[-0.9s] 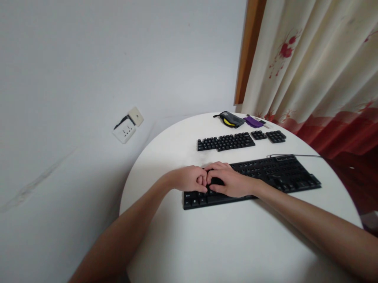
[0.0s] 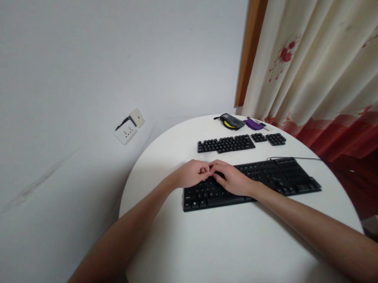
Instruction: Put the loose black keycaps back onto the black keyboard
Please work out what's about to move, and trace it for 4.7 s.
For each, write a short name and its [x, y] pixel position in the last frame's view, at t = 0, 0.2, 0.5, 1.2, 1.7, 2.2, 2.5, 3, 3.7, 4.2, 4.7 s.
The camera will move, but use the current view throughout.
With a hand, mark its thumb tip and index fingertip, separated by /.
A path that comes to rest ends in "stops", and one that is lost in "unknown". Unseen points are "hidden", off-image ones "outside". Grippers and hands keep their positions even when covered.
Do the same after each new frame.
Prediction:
black keycap: [220, 152] [220, 152] [220, 152] [219, 152] [216, 154] [213, 156] [212, 158] [206, 162] [209, 169] [213, 186] [213, 187]
black keycap: [224, 151] [224, 151] [223, 151] [223, 151] [220, 153] [218, 157] [217, 159] [221, 160] stops
left hand: [211, 173]/[207, 178] [211, 163]/[213, 167] [211, 163]/[213, 166] [209, 162]/[212, 164] [209, 163]/[213, 158] [211, 165]/[217, 160] [211, 165]/[217, 162] [207, 164]/[210, 164] [211, 172]/[212, 168] [219, 196]/[221, 191] [220, 198]/[222, 194]
right hand: [216, 176]/[209, 178] [221, 163]/[216, 161] [218, 159]/[219, 149] [215, 161]/[218, 153] [215, 163]/[216, 153] [215, 165]/[213, 156] [220, 161]/[213, 156] [222, 161]/[218, 161] [220, 162]/[219, 160] stops

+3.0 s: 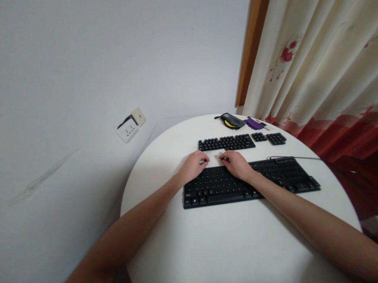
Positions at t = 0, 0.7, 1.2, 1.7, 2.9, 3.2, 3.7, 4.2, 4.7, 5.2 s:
black keycap: [206, 160] [209, 167] [213, 184] [213, 185] [213, 186] [212, 186] [212, 185] [212, 188] stops
black keycap: [221, 159] [222, 159] [222, 159] [221, 159] [222, 189] [221, 189] [222, 189] [221, 189] [217, 190] [217, 191]
left hand: [207, 162]/[210, 163] [211, 171]/[212, 166] [219, 194]/[221, 189] [220, 196]/[222, 192] [218, 190]/[217, 190] [219, 190]/[216, 191] [218, 190]/[217, 190] [218, 191]/[219, 189] [216, 170]/[214, 176] [214, 172]/[213, 178]
right hand: [223, 160]/[218, 160] [221, 161]/[219, 159] [221, 161]/[219, 159] [220, 162]/[219, 160] [225, 190]/[223, 190] [224, 191]/[224, 192] [227, 192]/[225, 197] [228, 192]/[224, 197] [224, 194]/[217, 192] [220, 197]/[223, 200]

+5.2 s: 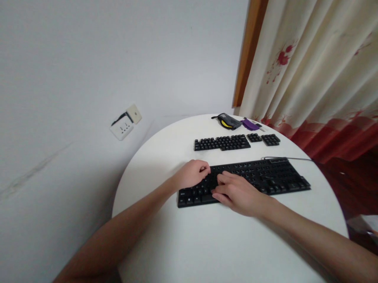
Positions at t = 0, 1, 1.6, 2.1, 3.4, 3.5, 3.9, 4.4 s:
black keyboard: [243, 181] [243, 181] [242, 181] [236, 180] stops
black keycap: hidden hidden hidden [225, 148] [221, 149] [220, 150] [216, 153] [214, 155]
black keycap: hidden hidden hidden [230, 147] [226, 148] [225, 149] [221, 152] [221, 154]
left hand: [209, 171]/[208, 177] [209, 170]/[209, 177] [218, 207]/[224, 165] [209, 200]/[220, 163] [209, 162]/[212, 156] [208, 161]/[211, 156] [207, 161]/[209, 159] [212, 162]/[215, 156]
right hand: [214, 196]/[217, 199] [222, 191]/[229, 199] [233, 164]/[236, 174] [229, 168]/[232, 178] [220, 153]/[221, 151] [219, 154]/[220, 151] [211, 163]/[212, 157] [223, 155]/[218, 155]

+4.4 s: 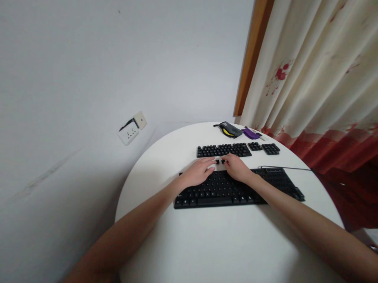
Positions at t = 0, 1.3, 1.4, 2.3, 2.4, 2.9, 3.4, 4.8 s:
black keycap: [217, 162] [220, 177] [222, 185] [220, 192] stops
black keycap: [223, 161] [230, 177] [229, 179] [225, 192] stops
left hand: [215, 169]/[218, 163] [218, 179]/[221, 179] [221, 189]/[224, 186] [222, 194]/[222, 195] [222, 193]/[222, 195] [221, 194]/[221, 193] [222, 194]/[222, 194] [219, 192]/[222, 174]
right hand: [226, 162]/[221, 163] [231, 180]/[229, 179] [230, 181]/[229, 180] [227, 194]/[225, 194] [227, 195]/[226, 195] [226, 195]/[226, 197] [229, 195]/[227, 200] [229, 197]/[230, 201]

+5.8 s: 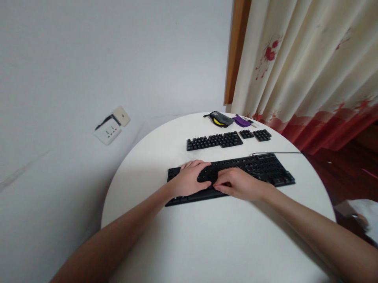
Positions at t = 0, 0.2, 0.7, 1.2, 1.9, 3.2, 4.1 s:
black keycap: hidden [224, 145] [224, 145] [224, 145] [208, 159] [208, 161] [221, 185]
black keycap: hidden [228, 145] [228, 145] [228, 145] [212, 157] [211, 157] [231, 181]
left hand: [209, 182]/[212, 166] [209, 178]/[212, 165] [210, 175]/[211, 164] [212, 178]/[212, 165] [209, 167]/[210, 159] [210, 169]/[211, 162] [220, 189]/[225, 190]
right hand: [217, 189]/[218, 194] [218, 187]/[217, 191] [223, 153]/[224, 145] [218, 153]/[222, 147] [209, 166]/[207, 158] [210, 163]/[209, 163] [234, 182]/[237, 190]

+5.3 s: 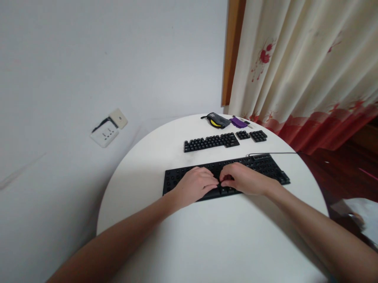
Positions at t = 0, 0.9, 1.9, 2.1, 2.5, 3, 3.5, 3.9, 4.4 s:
left hand: [218, 186]/[220, 186] [217, 186]/[219, 189] [219, 187]/[219, 189] [218, 187]/[221, 188] [218, 189]/[219, 192] [219, 186]/[220, 188] [212, 176]/[214, 179] [212, 176]/[213, 178] [210, 174]/[211, 176]
right hand: [223, 184]/[220, 186] [225, 185]/[222, 186] [227, 184]/[223, 188] [232, 183]/[221, 189] [235, 180]/[223, 188] [231, 179]/[221, 188] [229, 150]/[230, 142] [223, 150]/[227, 146] [217, 158]/[219, 152]

